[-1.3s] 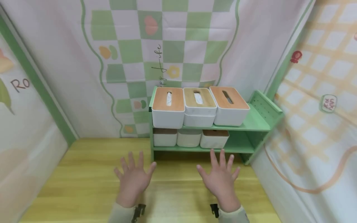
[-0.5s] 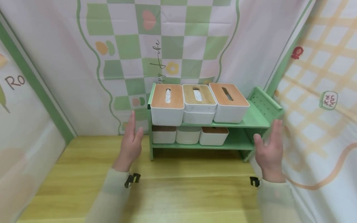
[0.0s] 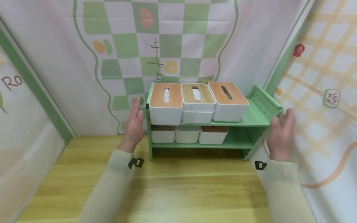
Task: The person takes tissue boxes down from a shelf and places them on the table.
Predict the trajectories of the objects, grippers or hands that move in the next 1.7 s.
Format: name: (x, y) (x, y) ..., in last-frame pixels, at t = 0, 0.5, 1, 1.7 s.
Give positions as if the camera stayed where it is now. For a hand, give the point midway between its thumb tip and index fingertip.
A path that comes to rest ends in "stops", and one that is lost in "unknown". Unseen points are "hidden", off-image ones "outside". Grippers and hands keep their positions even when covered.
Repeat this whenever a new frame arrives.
left hand: (149, 103) (154, 99) (155, 98) (156, 94)
right hand: (291, 113) (291, 104) (288, 102) (285, 99)

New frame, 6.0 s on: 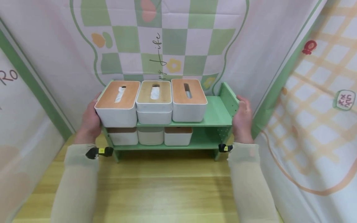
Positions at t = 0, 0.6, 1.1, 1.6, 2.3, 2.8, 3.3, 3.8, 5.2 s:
green two-tier shelf: (168, 125) (160, 125) (155, 125) stops
white tissue box with orange wooden lid: (189, 100) (180, 99) (176, 100) (176, 100) (176, 100) (176, 100) (176, 100) (179, 102) (188, 109)
white tissue box with pale bamboo lid: (155, 102) (145, 102) (141, 102) stops
left hand: (106, 93) (96, 93) (92, 93) stops
right hand: (248, 97) (238, 97) (234, 97) (235, 97) (235, 97) (205, 96) (180, 103) (182, 107) (196, 117)

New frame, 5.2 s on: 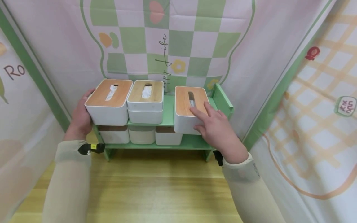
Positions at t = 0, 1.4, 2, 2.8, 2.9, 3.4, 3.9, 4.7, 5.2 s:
white tissue box with orange wooden lid: (192, 109) (194, 111) (196, 113) (197, 113) (198, 114) (201, 117) (206, 129) (208, 143) (207, 150)
right hand: (200, 117) (217, 110) (217, 118) (215, 116) (215, 116) (220, 117) (226, 130) (230, 145) (227, 152)

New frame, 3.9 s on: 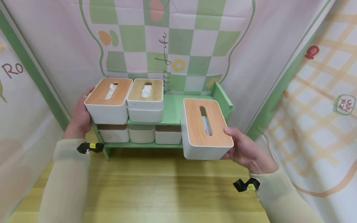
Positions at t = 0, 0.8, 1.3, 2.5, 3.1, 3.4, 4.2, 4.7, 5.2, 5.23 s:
white tissue box with orange wooden lid: (206, 128) (208, 142) (207, 148) (202, 174) (200, 178) (202, 178) (205, 179) (205, 178) (213, 179) (214, 180)
right hand: (226, 129) (230, 144) (227, 150) (221, 179) (217, 184) (219, 184) (222, 174) (205, 189) (213, 192) (214, 192)

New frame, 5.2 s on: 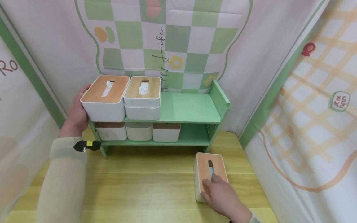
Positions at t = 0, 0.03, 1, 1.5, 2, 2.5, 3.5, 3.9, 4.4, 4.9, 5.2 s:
white tissue box with orange wooden lid: (211, 177) (212, 177) (238, 167) (245, 164) (249, 163) (251, 162) stops
right hand: (210, 189) (211, 189) (239, 180) (247, 178) (252, 176) (255, 173) (255, 163) (254, 161) (243, 142) (224, 131) (214, 125)

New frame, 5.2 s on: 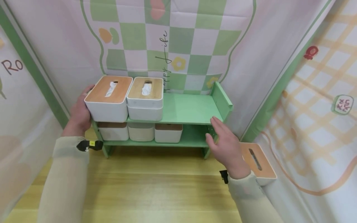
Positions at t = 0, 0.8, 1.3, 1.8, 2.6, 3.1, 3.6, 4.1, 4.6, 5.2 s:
white tissue box with pale bamboo lid: (146, 98) (146, 98) (146, 98) (146, 98) (145, 98) (145, 98) (147, 98) (154, 99) (164, 99) (176, 100)
right hand: (216, 126) (190, 113) (176, 108) (165, 105) (147, 105) (147, 105) (151, 105) (158, 112) (170, 106) (181, 107)

